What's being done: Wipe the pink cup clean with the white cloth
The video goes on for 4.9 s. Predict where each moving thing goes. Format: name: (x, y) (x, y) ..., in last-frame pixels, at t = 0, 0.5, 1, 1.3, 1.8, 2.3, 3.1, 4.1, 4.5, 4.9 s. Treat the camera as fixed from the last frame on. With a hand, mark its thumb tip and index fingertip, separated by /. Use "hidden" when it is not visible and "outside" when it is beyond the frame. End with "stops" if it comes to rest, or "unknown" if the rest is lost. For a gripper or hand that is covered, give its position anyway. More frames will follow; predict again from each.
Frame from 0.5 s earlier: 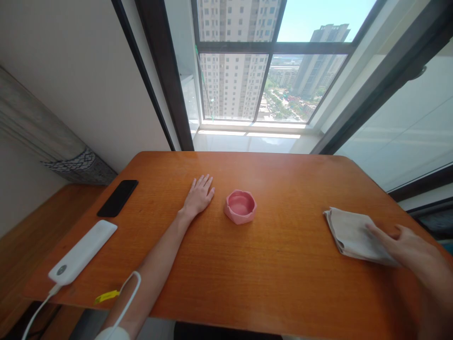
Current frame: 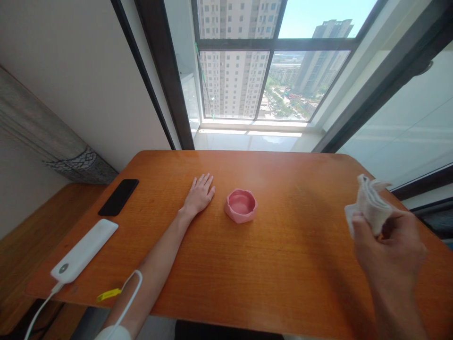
pink faceted cup: (241, 206) (241, 206) (241, 206) (241, 206) (241, 206) (241, 206) (241, 206) (241, 206) (230, 207) (241, 197)
white cloth: (368, 208) (240, 255) (243, 256) (243, 256) (243, 256) (243, 256) (243, 256) (246, 198) (243, 204) (255, 193)
right hand: (313, 238)/(314, 217) (224, 287)/(226, 245) (268, 197)/(264, 187) (263, 200)/(264, 186) (263, 199)/(263, 185) (263, 199)/(264, 186) (256, 238)/(264, 244) (255, 214)/(242, 198) (238, 222)/(237, 218) (242, 199)/(244, 201)

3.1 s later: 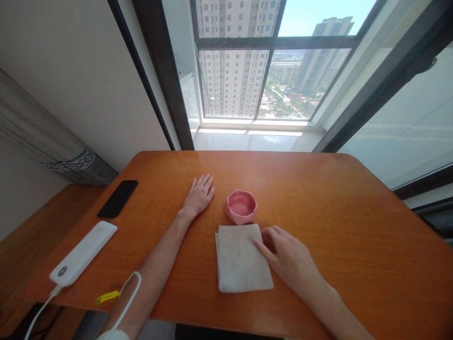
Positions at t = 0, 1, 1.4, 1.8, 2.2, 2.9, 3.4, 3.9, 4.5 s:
pink faceted cup: (241, 206) (241, 206) (230, 208) (240, 198) (238, 206) (230, 210) stops
white cloth: (243, 258) (246, 199) (243, 205) (255, 193) (255, 209) (247, 227) (252, 218) (247, 224) (245, 229)
left hand: (213, 189)/(213, 178) (213, 189)/(213, 178) (213, 189)/(213, 178) (215, 187)/(216, 174) (245, 234)/(247, 204) (224, 226)/(226, 192) (230, 236)/(226, 197) (223, 241)/(223, 199) (221, 231)/(223, 194)
right hand: (256, 240)/(264, 245) (255, 215)/(241, 199) (237, 223)/(237, 219) (241, 200)/(244, 202) (248, 197)/(238, 193) (244, 232)/(256, 236) (244, 215)/(236, 209) (238, 229)/(245, 231) (239, 232)/(247, 239)

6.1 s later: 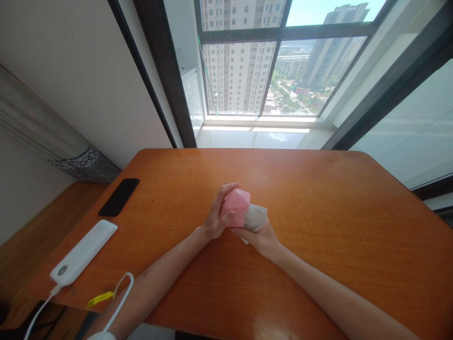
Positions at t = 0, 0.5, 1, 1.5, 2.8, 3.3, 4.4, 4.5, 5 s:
pink faceted cup: (236, 208) (243, 214) (240, 215) (239, 215) (249, 217) (243, 216) (227, 207) (227, 208) (242, 211)
white cloth: (256, 218) (266, 220) (262, 217) (263, 224) (269, 219) (263, 230) (242, 205) (243, 206) (261, 209)
left hand: (233, 217)/(237, 187) (247, 241)/(250, 198) (242, 241)/(242, 196) (241, 243)/(240, 196) (253, 243)/(253, 203) (246, 231)/(246, 194) (226, 207)/(227, 183) (229, 214)/(226, 184) (249, 234)/(238, 192)
right hand: (231, 232)/(235, 223) (257, 209)/(250, 204) (249, 228)/(249, 221) (249, 229)/(253, 232) (261, 220)/(257, 212) (250, 232)/(261, 243) (244, 228)/(235, 202) (247, 231)/(232, 216) (260, 198)/(251, 196)

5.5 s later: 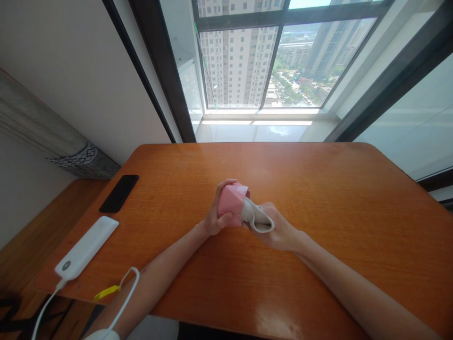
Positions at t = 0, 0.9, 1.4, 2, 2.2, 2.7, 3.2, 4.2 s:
left hand: (232, 219)/(233, 183) (232, 222)/(234, 185) (230, 206)/(233, 179) (228, 206)/(236, 182) (226, 205)/(236, 183) (226, 211)/(237, 186) stops
right hand: (248, 226)/(255, 229) (248, 227)/(257, 229) (233, 224)/(246, 226) (242, 220)/(248, 221) (242, 227)/(252, 230) (243, 230)/(253, 232) (242, 230)/(251, 229) (242, 221)/(248, 219)

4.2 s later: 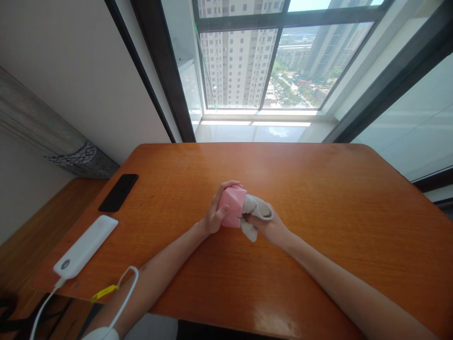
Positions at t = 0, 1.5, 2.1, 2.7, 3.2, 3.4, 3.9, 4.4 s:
white cloth: (256, 212) (255, 211) (253, 220) (251, 225) (252, 223) (262, 210) (257, 219) (258, 212)
left hand: (228, 209)/(237, 186) (227, 212)/(237, 187) (226, 212)/(237, 188) (224, 211)/(237, 188) (224, 209)/(236, 182) (234, 232)/(233, 180) (231, 218)/(235, 182) (228, 219)/(232, 181)
right hand: (242, 220)/(248, 218) (242, 218)/(245, 216) (239, 225)/(249, 227) (241, 227)/(249, 236) (232, 230)/(242, 232) (244, 210)/(246, 212) (242, 225)/(250, 228) (242, 219)/(245, 218)

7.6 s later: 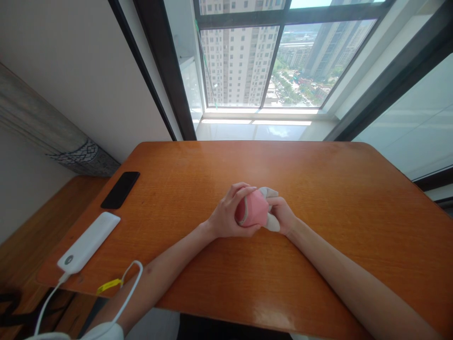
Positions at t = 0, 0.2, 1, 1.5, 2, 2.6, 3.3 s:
left hand: (258, 229)/(255, 190) (258, 223)/(250, 184) (246, 217)/(263, 218) (253, 227)/(261, 206) (261, 232)/(255, 190) (252, 228)/(261, 205) (262, 231)/(255, 192)

